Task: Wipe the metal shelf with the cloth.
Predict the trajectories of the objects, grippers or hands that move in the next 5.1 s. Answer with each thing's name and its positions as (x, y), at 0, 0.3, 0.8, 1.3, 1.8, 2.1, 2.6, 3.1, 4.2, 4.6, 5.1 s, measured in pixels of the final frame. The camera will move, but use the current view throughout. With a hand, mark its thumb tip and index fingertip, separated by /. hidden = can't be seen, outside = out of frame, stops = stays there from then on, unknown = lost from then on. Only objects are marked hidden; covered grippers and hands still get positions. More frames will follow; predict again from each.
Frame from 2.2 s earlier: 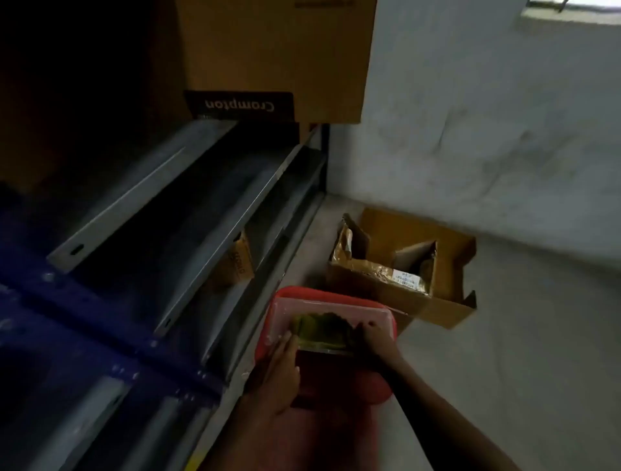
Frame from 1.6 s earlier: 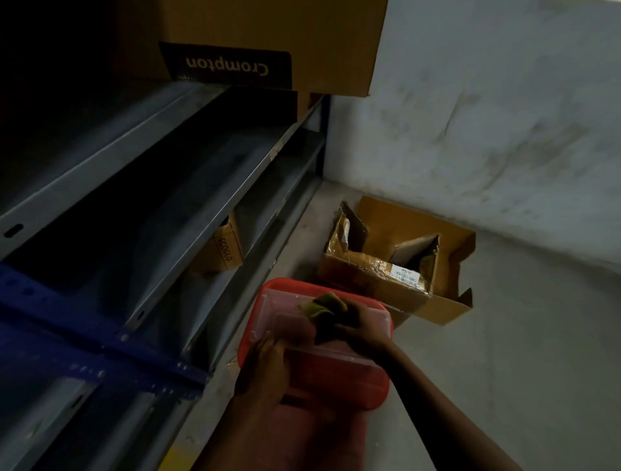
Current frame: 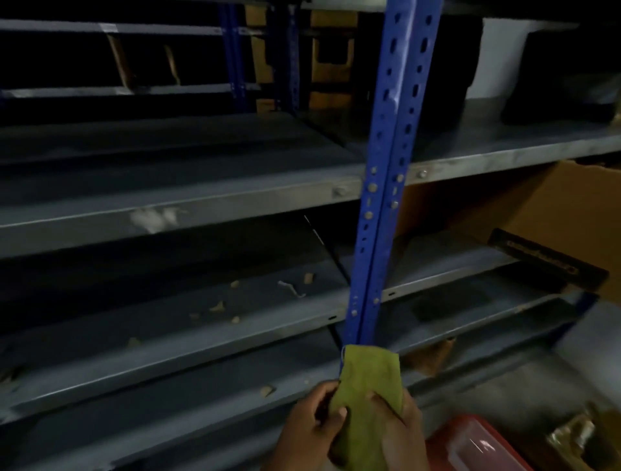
yellow-green cloth: (369, 400) (333, 342) (330, 272) (314, 295) (309, 299) (308, 289) (308, 286) (298, 287) (272, 285) (244, 291) (238, 286)
left hand: (352, 406)/(349, 385) (273, 361)/(265, 317) (265, 365)/(256, 316) (276, 394)/(267, 327) (256, 367)/(253, 318) (230, 401)/(232, 338) (225, 366)/(226, 320) (225, 368)/(225, 321) (192, 389)/(187, 336) (188, 385)/(185, 334) (190, 384)/(185, 333)
right hand: (367, 396)/(366, 385) (342, 317)/(344, 299) (331, 273)/(333, 254) (306, 291)/(295, 285) (298, 301)/(287, 299) (285, 292)/(286, 276) (290, 284)/(284, 272) (280, 288)/(272, 278) (257, 283)/(245, 271) (230, 301)/(220, 281) (224, 295)/(214, 275)

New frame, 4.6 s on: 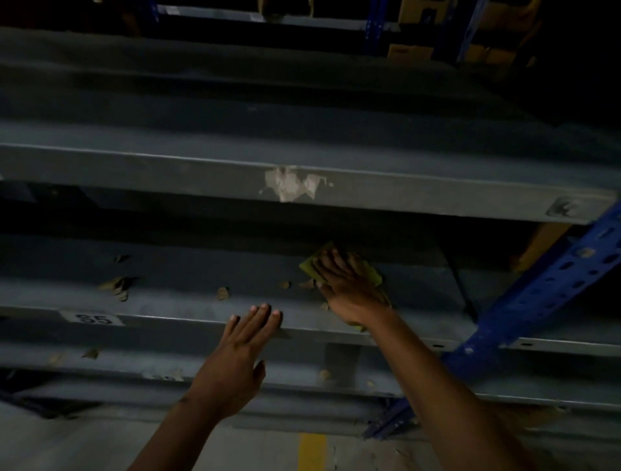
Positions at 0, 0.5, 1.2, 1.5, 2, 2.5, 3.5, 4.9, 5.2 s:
yellow-green cloth: (340, 274) (336, 268) (320, 275) (315, 268) (305, 270) (300, 277) (284, 291) (255, 266) (237, 279)
left hand: (265, 358)/(274, 307) (267, 359)/(275, 308) (266, 363)/(274, 309) (251, 358)/(260, 309) (235, 339)/(244, 310) (229, 350)/(242, 312) (186, 332)/(189, 312) (184, 336)/(191, 315) (182, 339)/(191, 318)
right hand: (322, 281)/(316, 254) (319, 274)/(313, 248) (309, 292)/(294, 268) (301, 285)/(288, 261) (291, 286)/(278, 264) (286, 291)/(275, 269) (276, 307)/(263, 286) (237, 276)/(229, 254) (225, 284)/(217, 263)

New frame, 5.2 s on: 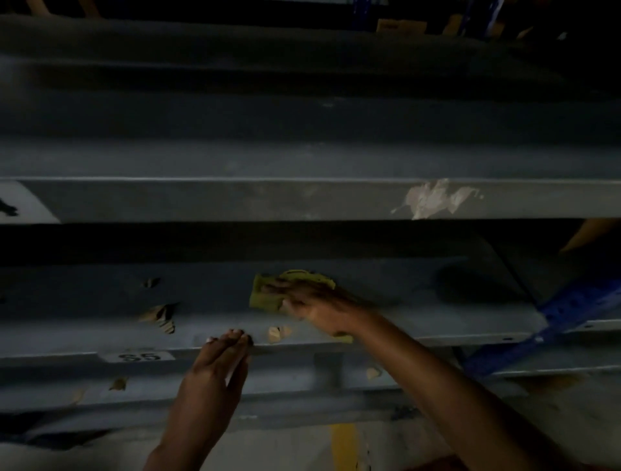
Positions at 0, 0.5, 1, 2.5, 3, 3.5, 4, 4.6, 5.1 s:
yellow-green cloth: (293, 293) (290, 290) (299, 281) (275, 282) (251, 283) (220, 313) (205, 328) (200, 311) (159, 287)
corrugated cardboard scrap: (158, 315) (158, 315) (158, 315) (158, 315) (158, 315) (158, 315) (163, 362) hidden hidden
left hand: (245, 367)/(250, 342) (219, 365)/(233, 342) (225, 362)/(235, 346) (135, 368)/(132, 349) (137, 363)/(132, 346) (139, 363)/(135, 351) (112, 364)/(98, 341) (115, 363)/(102, 345) (93, 360)/(96, 342)
right hand: (282, 301)/(268, 278) (279, 300)/(269, 276) (280, 295)/(272, 266) (253, 287)/(252, 261) (229, 282)/(220, 258) (207, 311)/(200, 295) (192, 320)/(182, 323) (181, 325)/(173, 295) (143, 291)/(127, 273)

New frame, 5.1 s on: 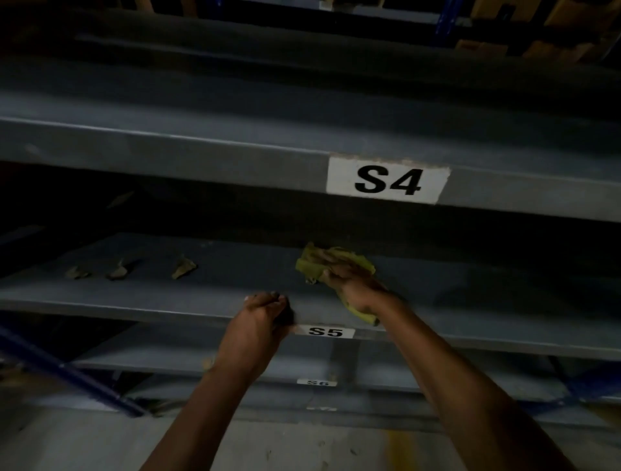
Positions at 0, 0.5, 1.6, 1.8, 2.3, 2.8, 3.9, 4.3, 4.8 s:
yellow-green cloth: (336, 271) (346, 281) (305, 271) (287, 288) (246, 283) (241, 258) (215, 285) (196, 281) (193, 261)
cardboard scrap: (183, 267) (183, 267) (183, 267) (183, 267) (183, 267) (183, 267) (184, 349) hidden hidden
left hand: (293, 328)/(291, 313) (270, 322)/(282, 315) (221, 326)/(225, 313) (195, 323)/(201, 317) (185, 320)/(189, 315) (128, 314)/(148, 311) (130, 310)/(142, 313) (129, 312)/(141, 314) (93, 307)/(101, 306)
right hand: (322, 272)/(307, 255) (329, 280)/(322, 258) (284, 278)/(277, 254) (273, 302)/(257, 274) (231, 298)/(211, 275) (222, 257)/(218, 236) (202, 295)/(186, 275) (181, 298)/(160, 278) (169, 266)/(160, 244)

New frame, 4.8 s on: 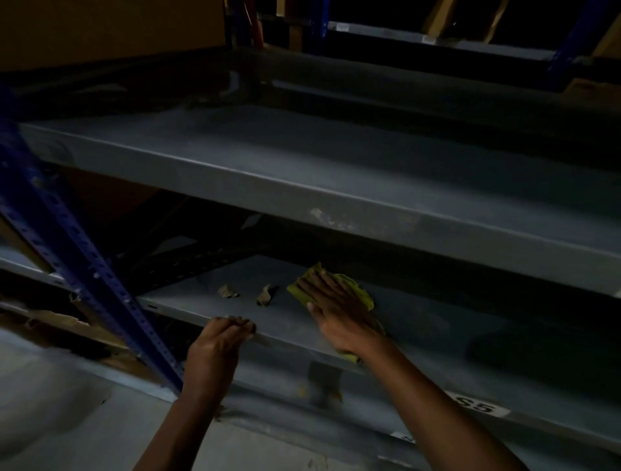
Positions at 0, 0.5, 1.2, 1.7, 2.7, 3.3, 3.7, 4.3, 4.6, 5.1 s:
yellow-green cloth: (332, 298) (318, 294) (279, 279) (261, 301) (291, 326) (280, 319) (270, 307) (265, 302) (267, 295) (266, 306)
left hand: (248, 332)/(253, 331) (243, 335)/(251, 326) (224, 334)/(233, 318) (194, 324)/(194, 312) (200, 325)/(218, 288) (215, 320)/(220, 288) (207, 296)/(213, 290) (270, 298)/(250, 284) (278, 285)/(261, 260) (269, 303)/(262, 270)
right hand: (311, 300)/(302, 275) (297, 295)/(292, 271) (265, 282)/(253, 261) (248, 316)/(226, 305) (278, 341)/(257, 326) (258, 338)/(244, 309) (236, 341)/(239, 285) (285, 355)/(282, 307) (294, 341)/(297, 301) (330, 355)/(334, 312)

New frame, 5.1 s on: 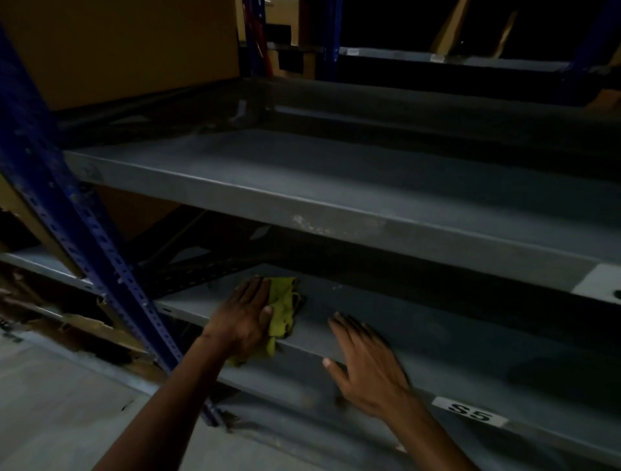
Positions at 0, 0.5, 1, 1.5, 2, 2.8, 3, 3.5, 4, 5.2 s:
yellow-green cloth: (268, 311) (307, 313) (303, 314) (336, 329) (355, 332) (362, 332) (373, 335) (364, 331) (389, 341) (414, 355)
left hand: (269, 307)/(266, 277) (311, 312)/(299, 295) (308, 310)/(297, 282) (344, 331)/(330, 297) (364, 329)/(344, 309) (386, 330)/(359, 299) (400, 332)/(372, 300) (376, 329)/(356, 306) (406, 340)/(384, 309) (425, 350)/(406, 319)
right hand: (325, 358)/(331, 318) (351, 366)/(357, 329) (366, 373)/(371, 338) (365, 377)/(372, 340) (404, 382)/(415, 339) (407, 381)/(415, 339) (406, 381)/(416, 339) (406, 384)/(416, 344) (419, 389)/(431, 347) (461, 406)/(464, 366)

